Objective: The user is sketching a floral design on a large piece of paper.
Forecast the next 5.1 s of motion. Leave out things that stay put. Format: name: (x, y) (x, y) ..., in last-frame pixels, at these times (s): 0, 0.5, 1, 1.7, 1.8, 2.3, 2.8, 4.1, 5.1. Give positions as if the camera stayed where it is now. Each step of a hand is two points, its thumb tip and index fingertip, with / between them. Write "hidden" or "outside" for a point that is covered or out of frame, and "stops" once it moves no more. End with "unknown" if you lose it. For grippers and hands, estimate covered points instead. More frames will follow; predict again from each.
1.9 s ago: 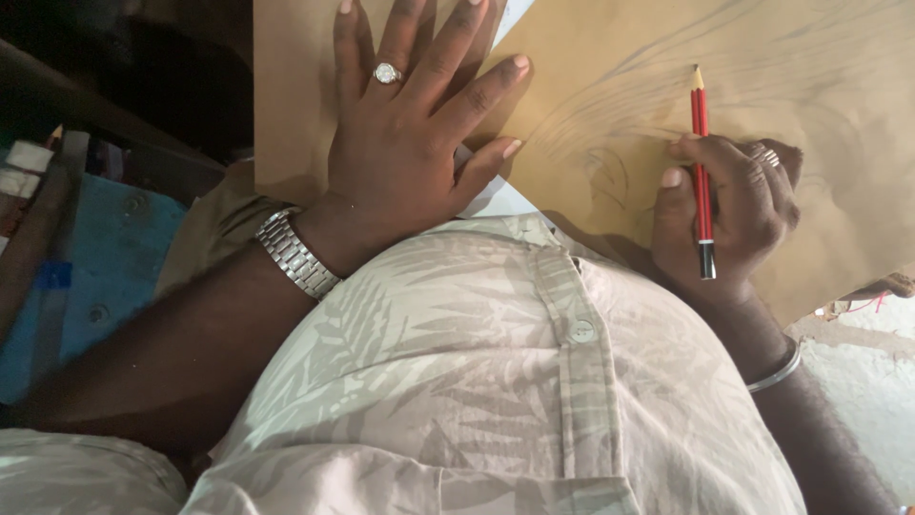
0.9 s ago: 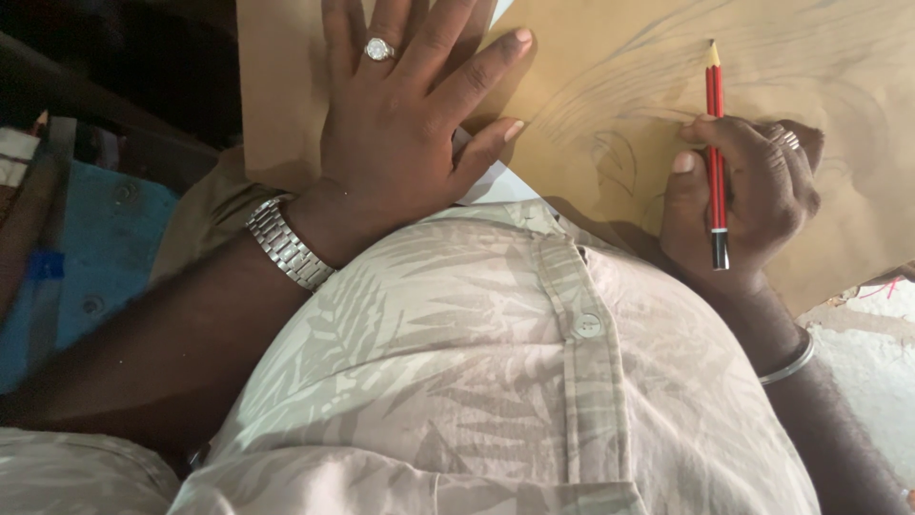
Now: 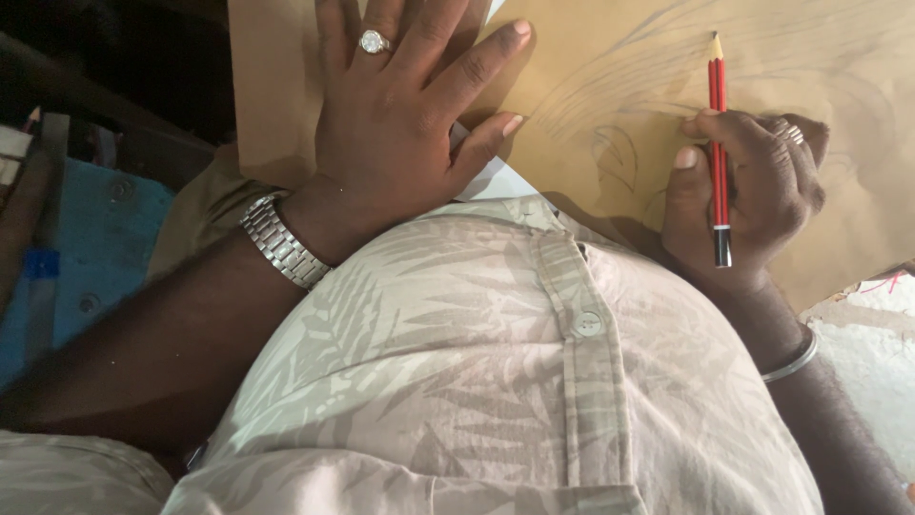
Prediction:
red pencil with black end: (719, 149) (720, 155) (721, 158) (719, 166) (730, 167) (775, 138) (650, 198) (614, 199) (641, 176)
left hand: (509, 122)/(521, 32) (508, 127)/(521, 35) (514, 131)/(521, 39) (511, 136)/(516, 50) (508, 136)/(517, 49) (503, 139)/(507, 52) (499, 148)/(503, 61) (492, 155)/(497, 69) (491, 156)/(494, 72)
right hand: (688, 148)/(699, 133) (688, 152)/(702, 133) (685, 149)/(703, 137) (685, 158)/(705, 133) (694, 156)/(711, 142) (740, 129)/(753, 113) (627, 197)/(626, 167) (590, 198)/(593, 178) (625, 172)/(629, 153)

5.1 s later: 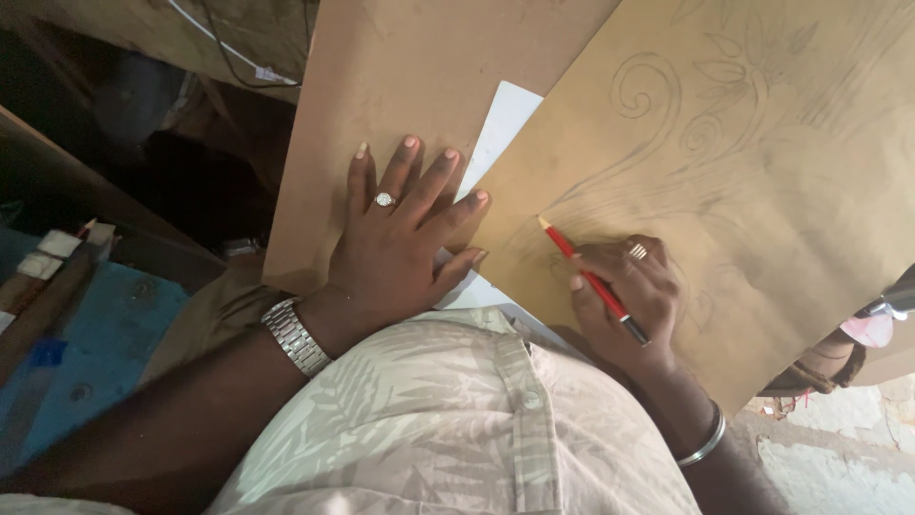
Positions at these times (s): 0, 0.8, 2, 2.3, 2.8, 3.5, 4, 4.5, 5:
red pencil with black end: (592, 279) (631, 263) (653, 260) (659, 258) (695, 248) (701, 247) (739, 236) (766, 235) (762, 234)
right hand: (580, 275)/(581, 262) (618, 255)/(622, 240) (644, 254)/(647, 236) (649, 252)/(653, 235) (686, 244)/(694, 227) (692, 238)/(699, 223) (729, 228)/(735, 217) (756, 225)/(764, 213) (753, 227)/(759, 214)

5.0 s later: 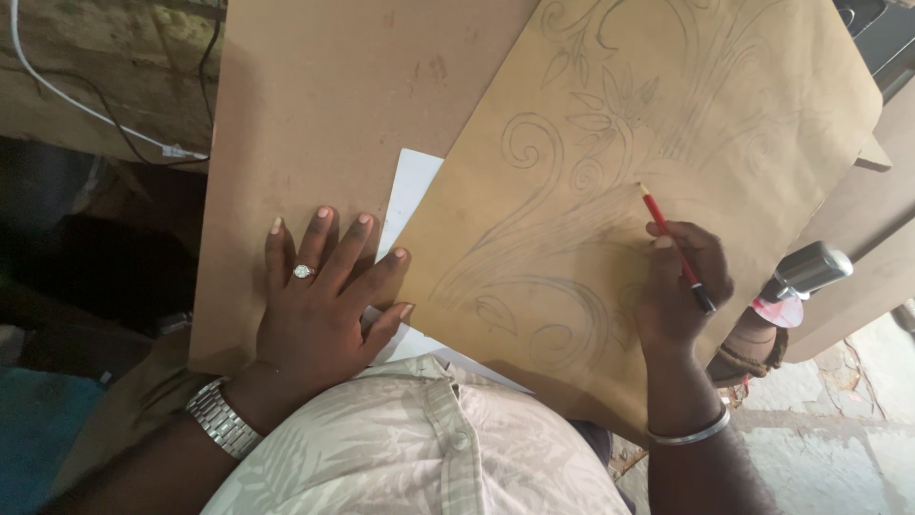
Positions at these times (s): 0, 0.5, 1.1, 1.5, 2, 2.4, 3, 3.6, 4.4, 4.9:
red pencil with black end: (675, 248) (665, 252) (658, 258) (643, 267) (634, 272) (605, 287) (590, 292) (572, 299) (527, 321) (519, 325)
right hand: (667, 242)/(670, 230) (655, 245)/(659, 235) (647, 254)/(648, 244) (633, 260)/(636, 251) (625, 265)/(626, 254) (594, 282)/(597, 269) (582, 286)/(582, 272) (563, 294)/(562, 282) (517, 319)/(516, 305) (508, 325)/(507, 310)

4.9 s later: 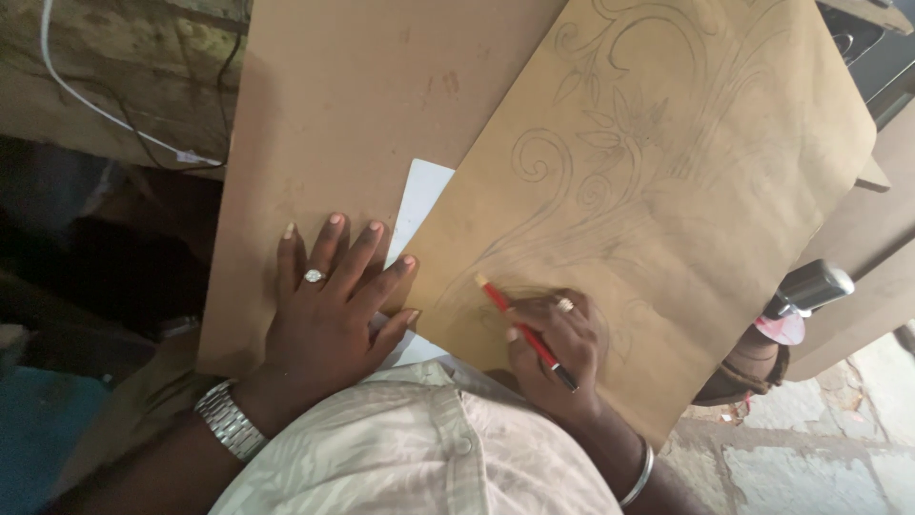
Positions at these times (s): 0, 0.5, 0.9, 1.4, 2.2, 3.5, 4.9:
right hand: (513, 332)/(514, 317) (519, 346)/(517, 325) (507, 346)/(509, 321) (507, 345)/(506, 313) (509, 353)/(509, 319) (510, 342)/(509, 321) (511, 342)/(513, 322)

